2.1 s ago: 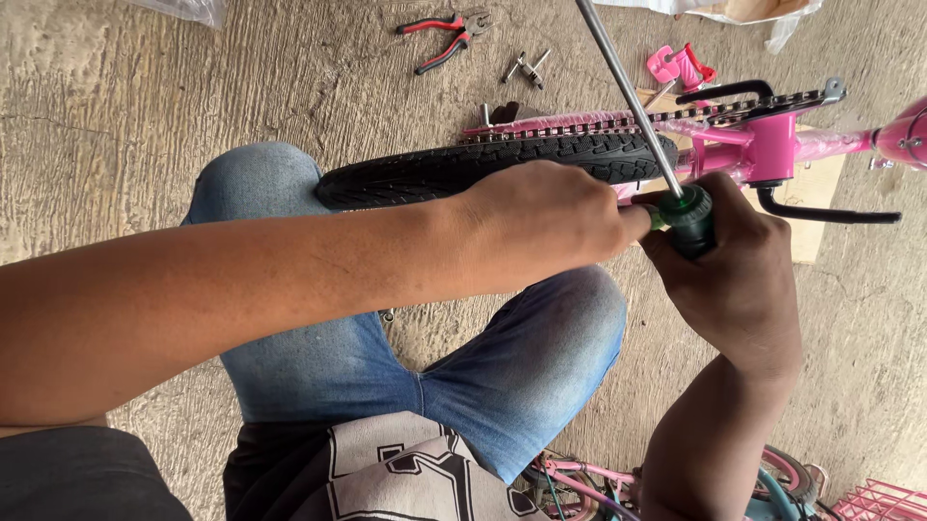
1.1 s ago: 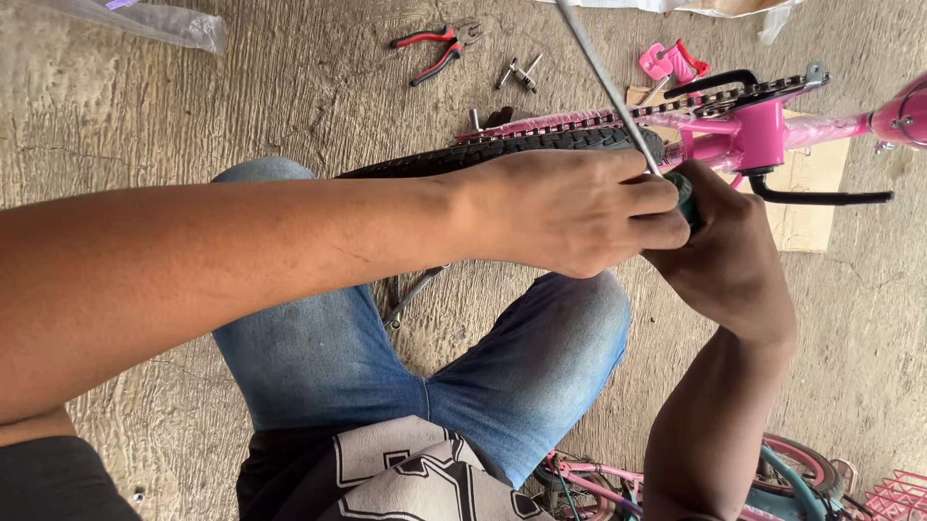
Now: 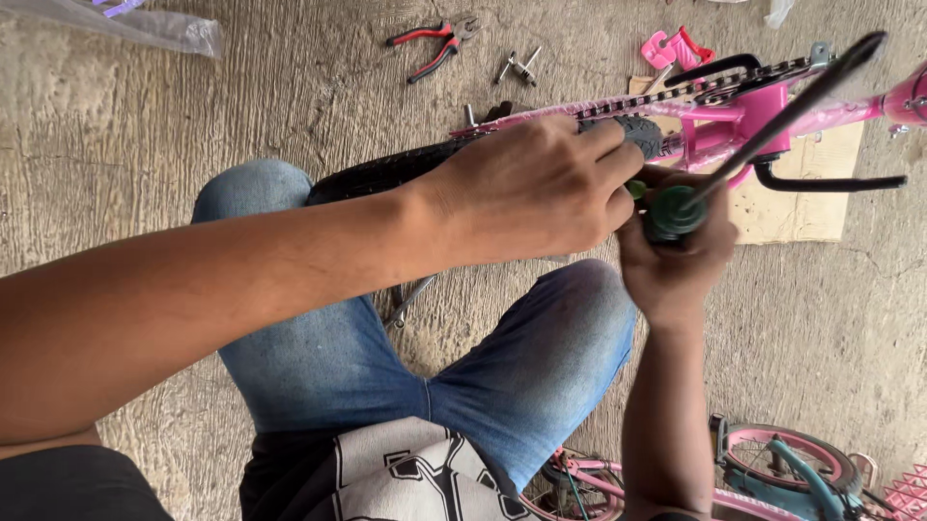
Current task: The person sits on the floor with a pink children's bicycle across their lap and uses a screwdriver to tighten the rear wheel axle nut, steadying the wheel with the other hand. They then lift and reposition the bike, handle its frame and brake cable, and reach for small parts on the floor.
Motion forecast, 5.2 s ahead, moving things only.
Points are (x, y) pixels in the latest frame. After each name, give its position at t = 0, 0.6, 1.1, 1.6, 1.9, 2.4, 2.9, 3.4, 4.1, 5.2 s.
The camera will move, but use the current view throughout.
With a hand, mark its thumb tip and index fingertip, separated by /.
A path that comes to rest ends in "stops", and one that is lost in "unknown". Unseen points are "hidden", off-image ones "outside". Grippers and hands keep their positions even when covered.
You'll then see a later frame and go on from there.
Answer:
green-handled screwdriver: (731, 166) (719, 159) (678, 147) (675, 137) (682, 126) (664, 147) (634, 126) (680, 168) (678, 195) (606, 304)
green and black pliers: (634, 190) (634, 196) (629, 198) (629, 199) (629, 199) (615, 209) hidden hidden hidden hidden
left hand: (586, 196)/(579, 187) (569, 197)/(553, 195) (571, 195)/(548, 200) (580, 237)/(571, 215) (543, 220)/(526, 210) (546, 208)/(520, 211) (587, 221)/(603, 189) (600, 204)/(607, 184) (555, 177)/(595, 173) (582, 195)/(582, 172)
right hand: (623, 197)/(661, 180) (622, 195)/(672, 190) (613, 203)/(655, 192) (639, 211)/(665, 188) (619, 210)/(657, 177) (599, 218)/(633, 194) (614, 208)/(638, 185) (555, 233)/(615, 187) (538, 215)/(599, 194) (578, 328)/(597, 317)

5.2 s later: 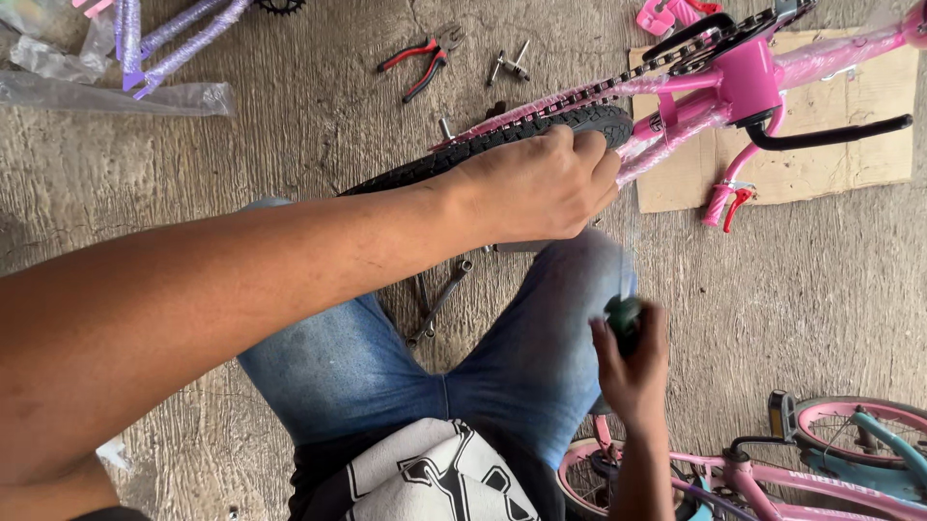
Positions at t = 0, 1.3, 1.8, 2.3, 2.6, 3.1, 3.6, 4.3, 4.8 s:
green-handled screwdriver: (624, 289) (587, 323) (588, 326) (583, 331) (588, 334) (589, 333) (592, 329) (595, 329) (602, 329)
left hand: (570, 185)/(565, 161) (564, 180)/(566, 163) (566, 182)/(563, 168) (571, 197)/(568, 177) (576, 202)/(567, 186) (566, 200)/(558, 187) (568, 200)/(563, 184) (576, 199)/(569, 185) (577, 199)/(574, 181)
right hand: (597, 318)/(616, 305) (587, 356)/(603, 334) (581, 369)/(611, 349) (603, 385)/(588, 362) (598, 381)/(602, 359) (594, 389)/(608, 366) (592, 386)/(614, 365) (591, 381)/(615, 356) (603, 385)/(624, 367)

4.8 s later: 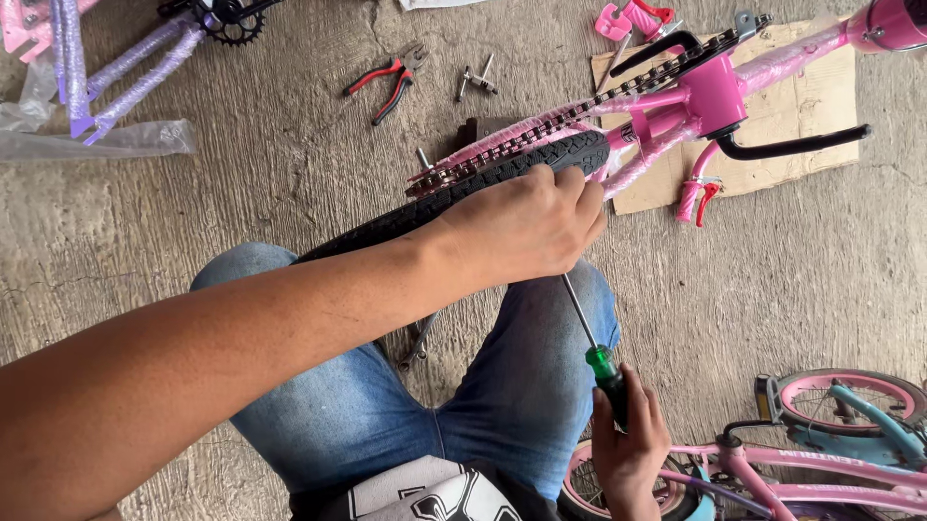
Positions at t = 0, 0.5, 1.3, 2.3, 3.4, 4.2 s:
right hand: (598, 393)/(616, 373) (591, 398)/(616, 373) (616, 391)/(589, 374) (598, 382)/(601, 363) (603, 378)/(584, 366) (600, 395)/(593, 378)

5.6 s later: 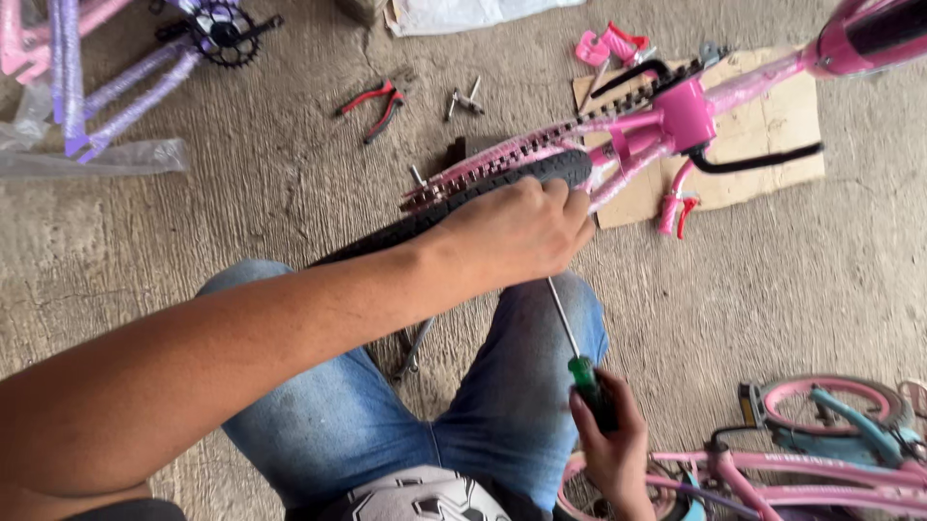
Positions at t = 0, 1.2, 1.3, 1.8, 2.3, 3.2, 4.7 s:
pink children's bicycle: (591, 159) (590, 159) (591, 159) (594, 162) (595, 163) (604, 168) (633, 162)
green-handled screwdriver: (574, 347) (572, 346) (572, 347) (566, 345) (565, 349) (567, 348) (642, 355)
left hand: (545, 230)/(549, 215) (553, 239)/(553, 224) (555, 238)/(555, 223) (547, 236)/(547, 223) (550, 236)/(553, 222) (553, 244)/(554, 233) (585, 231)/(589, 214)
right hand: (579, 399)/(590, 370) (602, 379)/(575, 369) (607, 376)/(576, 374) (574, 386)/(595, 361) (579, 396)/(575, 371) (596, 381)/(573, 373) (655, 390)/(622, 373)

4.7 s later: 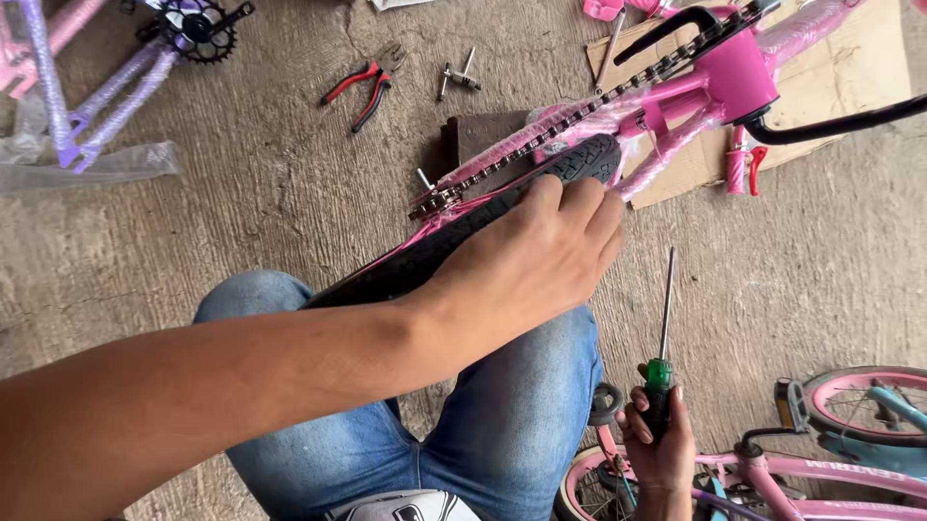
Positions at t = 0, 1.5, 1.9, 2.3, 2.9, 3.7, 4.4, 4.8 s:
pink children's bicycle: (616, 145) (619, 160) (607, 154) (606, 155) (600, 155) (610, 145) stops
green-handled screwdriver: (662, 350) hidden (517, 290) (517, 290) hidden hidden hidden hidden
left hand: (560, 233)/(562, 213) (312, 226)/(321, 194) (410, 316)/(389, 255) (401, 315)/(383, 261) (414, 305)/(395, 250) (306, 342)/(276, 290) (350, 318)/(337, 274) (375, 300)/(365, 265)
right hand: (676, 389)/(640, 370) (580, 253)/(578, 232) (564, 251)/(570, 234) (559, 236)/(565, 223) (593, 228)/(589, 218) (652, 163)/(656, 133) (648, 170)/(652, 138) (645, 167)/(653, 136)

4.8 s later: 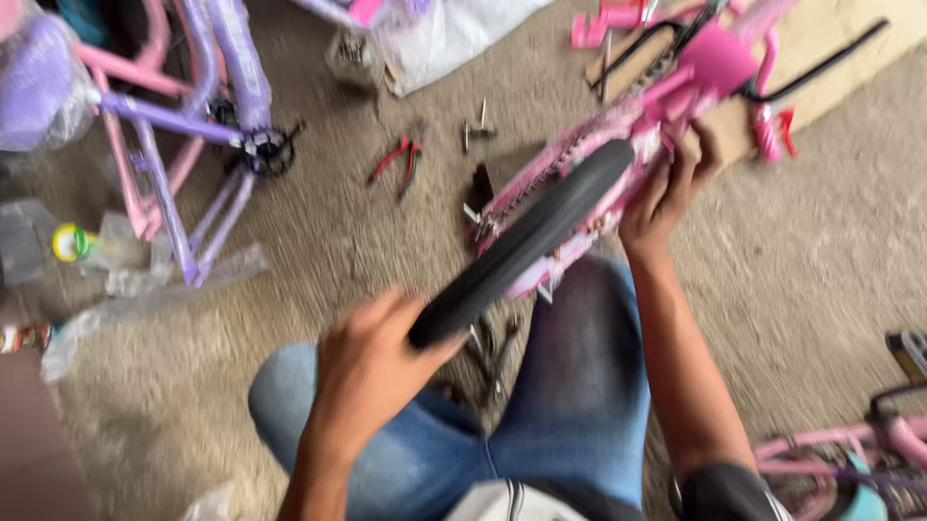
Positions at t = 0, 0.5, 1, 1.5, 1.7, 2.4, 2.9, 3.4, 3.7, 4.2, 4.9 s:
pink children's bicycle: (626, 148) (620, 148) (630, 146) (610, 147) (619, 140) (634, 143) (633, 138) (632, 136) (629, 137) (621, 142) (607, 150)
left hand: (460, 322)/(444, 294) (497, 203)/(476, 193) (520, 287)/(484, 230) (349, 289)/(314, 261) (309, 312)/(273, 300) (348, 317)/(315, 304) (350, 314)/(320, 303) (351, 314)/(325, 305) (350, 312)/(325, 305) (365, 310)/(356, 291) (462, 292)/(416, 257)
right hand: (667, 155)/(665, 127) (659, 159)/(660, 129) (704, 152)/(727, 138) (711, 128)/(720, 113) (794, 73)/(796, 77) (762, 92)/(774, 93) (758, 91)/(766, 92) (742, 93)/(756, 104) (742, 94)/(755, 103) (730, 104)/(736, 107) (680, 169)/(671, 182)

